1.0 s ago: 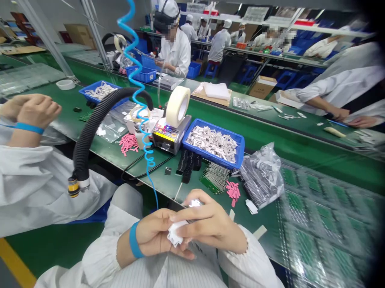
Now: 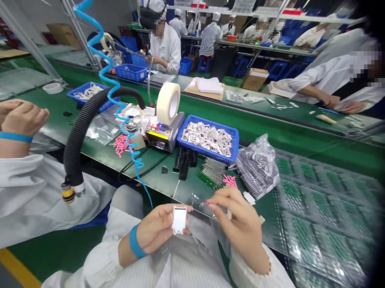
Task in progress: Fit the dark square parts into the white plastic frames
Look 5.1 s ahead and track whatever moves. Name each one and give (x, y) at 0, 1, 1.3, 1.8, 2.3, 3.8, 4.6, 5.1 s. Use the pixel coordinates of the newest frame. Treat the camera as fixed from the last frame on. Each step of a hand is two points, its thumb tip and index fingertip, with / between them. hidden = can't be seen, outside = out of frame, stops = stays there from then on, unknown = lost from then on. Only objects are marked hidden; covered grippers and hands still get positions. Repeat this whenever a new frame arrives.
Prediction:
white plastic frame with dark square: (179, 220) (159, 223) (158, 203) (120, 194) (89, 198) (141, 190) (160, 209) (165, 205)
white backing plate: (179, 221) (158, 223) (158, 203) hidden hidden hidden (160, 207) (165, 204)
small pink strip: (206, 203) (165, 212) (164, 198) hidden hidden hidden hidden (163, 212)
left hand: (173, 214)/(189, 208) (156, 212)/(172, 220) (156, 208)/(162, 190) (116, 194)/(118, 187) (87, 199)/(91, 190) (139, 190)/(142, 181) (158, 204)/(166, 198) (164, 197)/(172, 194)
right hand: (213, 200)/(209, 202) (164, 224)/(154, 208) (159, 209)/(157, 195) (155, 157)/(156, 155) (164, 142)/(161, 144) (147, 184)/(148, 190) (161, 214)/(154, 215) (210, 179)/(212, 178)

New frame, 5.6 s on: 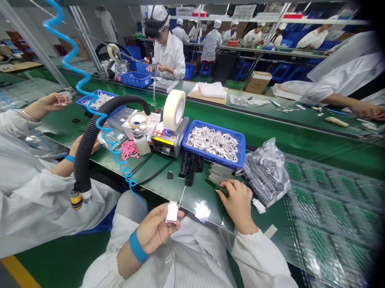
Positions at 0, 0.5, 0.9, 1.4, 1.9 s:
white plastic frame with dark square: (172, 213) (175, 222) (167, 229) hidden hidden
white backing plate: (172, 212) (175, 221) hidden hidden hidden
small pink strip: (171, 221) (171, 231) hidden hidden hidden
green circuit board: (217, 186) (203, 213) (172, 221) (167, 226) (169, 225)
left hand: (171, 206)/(177, 207) (171, 209)/(184, 212) (165, 210)/(179, 215) (161, 211)/(176, 220) (160, 215)/(179, 225)
right hand: (218, 187)/(221, 187) (208, 203)/(200, 199) (185, 218)/(174, 202) (175, 224)/(165, 209) (179, 227)/(170, 209)

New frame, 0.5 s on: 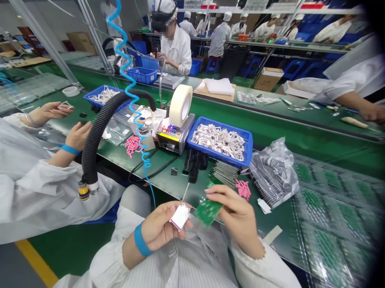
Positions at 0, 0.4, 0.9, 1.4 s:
white plastic frame with dark square: (180, 217) (172, 223) hidden hidden
green circuit board: (208, 210) (178, 215) (172, 219) (174, 219)
left hand: (176, 204)/(189, 208) (170, 204)/(184, 210) (166, 205)/(180, 215) (165, 209)/(183, 219)
right hand: (213, 200)/(206, 196) (190, 213)/(179, 197) (180, 218)/(171, 203) (184, 222)/(176, 204)

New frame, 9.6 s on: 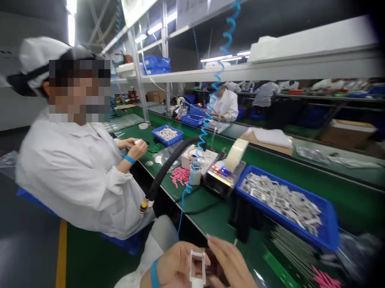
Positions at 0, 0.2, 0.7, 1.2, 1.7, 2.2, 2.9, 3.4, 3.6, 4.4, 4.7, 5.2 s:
white plastic frame: (197, 268) (214, 278) outside outside (227, 273) (229, 274) outside outside outside outside outside (233, 284)
dark square part: hidden (228, 262) (234, 266) (232, 268) (238, 262) (251, 272) (244, 271) (243, 271) (245, 272) (246, 278) (242, 276) (243, 266)
left hand: (193, 261)/(209, 263) (209, 273)/(224, 274) outside (223, 287)/outside (225, 265)/(236, 271) (227, 264)/(240, 276) outside outside outside outside outside (229, 276)/(245, 285)
right hand: (210, 270)/(206, 243) (238, 267)/(238, 264) (241, 261)/(240, 266) (237, 261)/(234, 271) (265, 278)/(259, 275) (241, 284)/(238, 255) (252, 267)/(250, 274) (247, 264)/(248, 276) (253, 275)/(252, 284) (253, 272)/(251, 279) (250, 272)/(249, 281) outside

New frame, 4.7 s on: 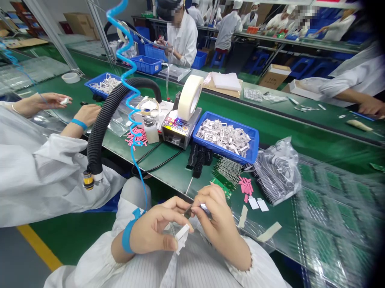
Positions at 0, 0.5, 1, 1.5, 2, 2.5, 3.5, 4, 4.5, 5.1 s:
white plastic frame: (182, 238) (178, 225) (186, 225) (185, 215) (204, 209) (198, 204) hidden hidden (180, 198) (187, 213)
dark square part: (188, 212) (189, 206) (193, 203) (201, 197) (205, 208) (198, 203) hidden hidden (180, 197) (187, 211)
white backing plate: (253, 203) (253, 203) (253, 203) (253, 203) (253, 203) (253, 203) (203, 202) (188, 194) (186, 190) (195, 202)
left hand: (180, 250)/(197, 232) (173, 222)/(190, 218) (183, 223)/(197, 218) (183, 214)/(195, 203) (201, 206)/(215, 205) (193, 201)/(201, 192) unknown
right hand: (196, 204)/(195, 211) (207, 214)/(207, 221) (194, 214)/(194, 196) (204, 200)/(202, 194) (211, 218)/(209, 199) (216, 237)/(215, 188) (229, 214)/(215, 198) (194, 197)/(193, 188) (240, 204)/(233, 209) (214, 200)/(213, 206)

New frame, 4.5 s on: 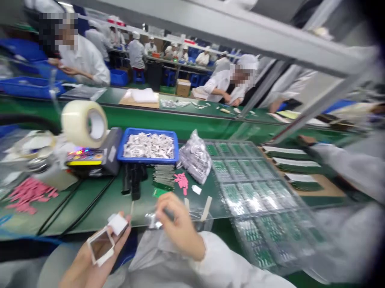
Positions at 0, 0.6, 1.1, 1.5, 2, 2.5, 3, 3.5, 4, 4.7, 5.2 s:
white plastic frame: (101, 246) (94, 269) outside (103, 272) (107, 282) (124, 254) (116, 256) (104, 259) (92, 261) (81, 256) (35, 260)
dark square part: (101, 245) (94, 267) outside (102, 269) hidden hidden hidden hidden hidden hidden (36, 258)
white backing plate: (118, 224) (125, 235) (141, 244) (135, 255) (122, 272) (130, 253) (129, 251) (121, 251) (111, 252) (99, 245) hidden
small pink strip: hidden hidden hidden hidden hidden (183, 189) (139, 232) (112, 239) (102, 241) (89, 244) hidden
left hand: (93, 241)/(109, 225) (76, 267)/(107, 245) outside/(119, 258) (92, 263)/(123, 252) (105, 268)/(127, 255) (118, 247)/(136, 232) (105, 252)/(130, 232) (95, 254)/(118, 233) (88, 254)/(105, 247) (74, 265)/(87, 233) (33, 264)/(35, 251)
right hand: (157, 211)/(156, 218) (152, 214)/(155, 220) (122, 261)/(111, 256) (119, 272)/(93, 275) outside/(115, 286) (183, 191)/(186, 193) (144, 224)/(141, 229) (119, 237)/(118, 238) (101, 246)/(90, 252) (80, 261)/(83, 244) (82, 194)/(85, 191)

